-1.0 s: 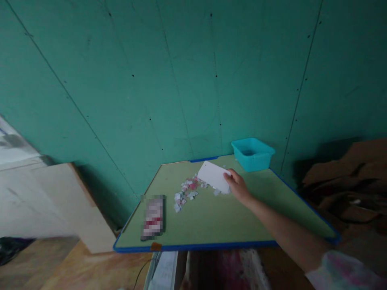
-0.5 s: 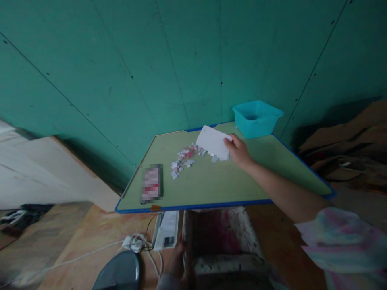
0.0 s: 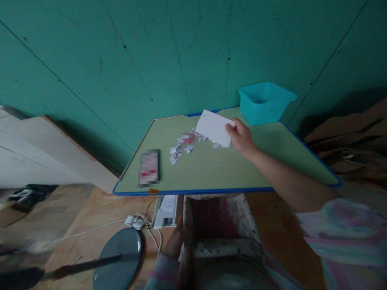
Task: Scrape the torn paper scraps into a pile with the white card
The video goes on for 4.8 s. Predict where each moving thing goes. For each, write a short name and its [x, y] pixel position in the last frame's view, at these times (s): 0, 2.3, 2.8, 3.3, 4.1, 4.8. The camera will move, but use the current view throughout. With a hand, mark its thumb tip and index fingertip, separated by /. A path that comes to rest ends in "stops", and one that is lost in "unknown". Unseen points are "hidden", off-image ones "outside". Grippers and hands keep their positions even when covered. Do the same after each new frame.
white plastic card: [215, 128] [187, 156] [194, 151] [199, 151] [197, 173] [214, 153]
torn paper scraps: [192, 139] [202, 133] [202, 131] [198, 130] [200, 136] [196, 134]
right hand: [226, 125]/[227, 129] [194, 148]/[196, 151] [199, 141]/[200, 144] [202, 138]/[204, 140] [209, 170]/[214, 174] [225, 153]/[229, 154]

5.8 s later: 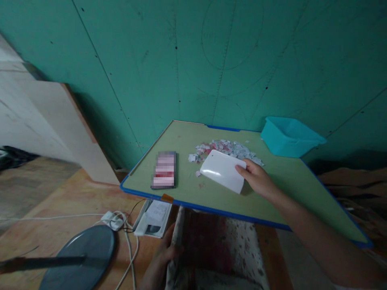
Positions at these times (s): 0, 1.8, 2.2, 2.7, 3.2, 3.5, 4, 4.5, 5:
white plastic card: [223, 171] [237, 174] [256, 178] [257, 175] [252, 171] [251, 176] [251, 171] [261, 172] [243, 176]
right hand: [236, 166]/[236, 169] [249, 170]/[249, 171] [269, 172]/[269, 174] [271, 171]/[271, 173] [265, 170]/[265, 172] [266, 173]/[266, 175] [265, 169]/[266, 171] [274, 171]/[275, 173] [257, 176]/[257, 178]

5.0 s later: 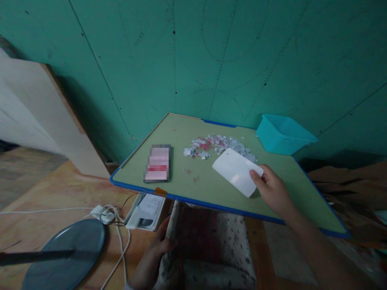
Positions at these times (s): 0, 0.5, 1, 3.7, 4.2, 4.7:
white plastic card: [238, 172] [246, 170] [225, 175] [253, 142] [235, 161] [244, 153]
left hand: [174, 239]/[176, 218] [175, 238]/[176, 216] [168, 234]/[167, 217] [170, 235]/[170, 222] [176, 238]/[175, 219] [175, 237]/[174, 219]
right hand: [251, 172]/[251, 173] [259, 171]/[259, 171] [238, 175]/[239, 178] [262, 143]/[266, 143] [247, 163]/[248, 161] [254, 155]/[256, 155]

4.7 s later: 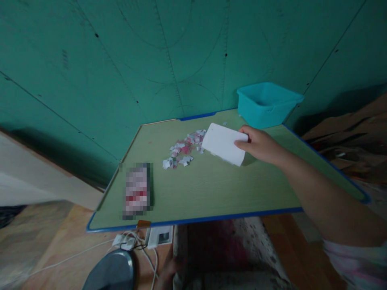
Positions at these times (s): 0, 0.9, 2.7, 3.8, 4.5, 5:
white plastic card: [225, 143] [223, 137] [211, 147] [197, 146] [173, 152] [201, 147]
torn paper scraps: [197, 143] [199, 142] [188, 145] [175, 155] [209, 143] [186, 153]
left hand: [185, 255]/[181, 234] [184, 252]/[182, 231] [184, 256]/[181, 242] [172, 253]/[168, 246] [175, 254]/[173, 243] [177, 253]/[174, 244]
right hand: [236, 143]/[239, 141] [232, 137]/[233, 133] [222, 145]/[221, 140] [206, 140]/[207, 139] [182, 150]/[183, 147] [207, 148]/[208, 146]

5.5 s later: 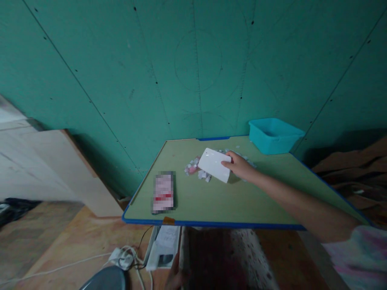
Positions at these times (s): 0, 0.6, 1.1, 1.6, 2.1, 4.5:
white plastic card: [215, 164] [209, 168] [216, 164] [214, 167] [223, 160] [222, 165]
torn paper scraps: [199, 168] [224, 157] [196, 165] [225, 156] [205, 164] [204, 162]
left hand: [187, 267]/[183, 257] [187, 269]/[181, 259] [190, 266]/[186, 260] [184, 264]/[180, 258] [191, 268]/[189, 250] [189, 271]/[187, 261]
right hand: [222, 163]/[224, 161] [218, 166]/[218, 164] [224, 162]/[224, 159] [221, 164]/[221, 161] [232, 156]/[232, 153] [229, 162]/[228, 159]

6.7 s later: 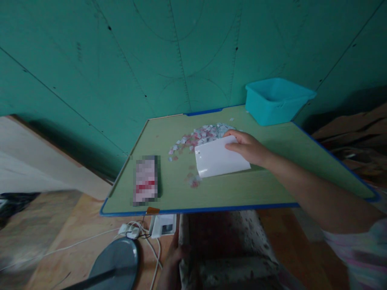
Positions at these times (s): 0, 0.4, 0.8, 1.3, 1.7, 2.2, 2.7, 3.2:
white plastic card: [221, 157] [227, 161] [220, 161] [225, 159] [231, 155] [236, 144] [214, 155] [213, 149]
right hand: [227, 145]/[225, 143] [230, 147]/[226, 144] [225, 150]/[223, 148] [229, 147]/[226, 144] [235, 141]/[233, 138] [242, 132]/[241, 130] [224, 146]/[223, 144] [224, 144]/[224, 142]

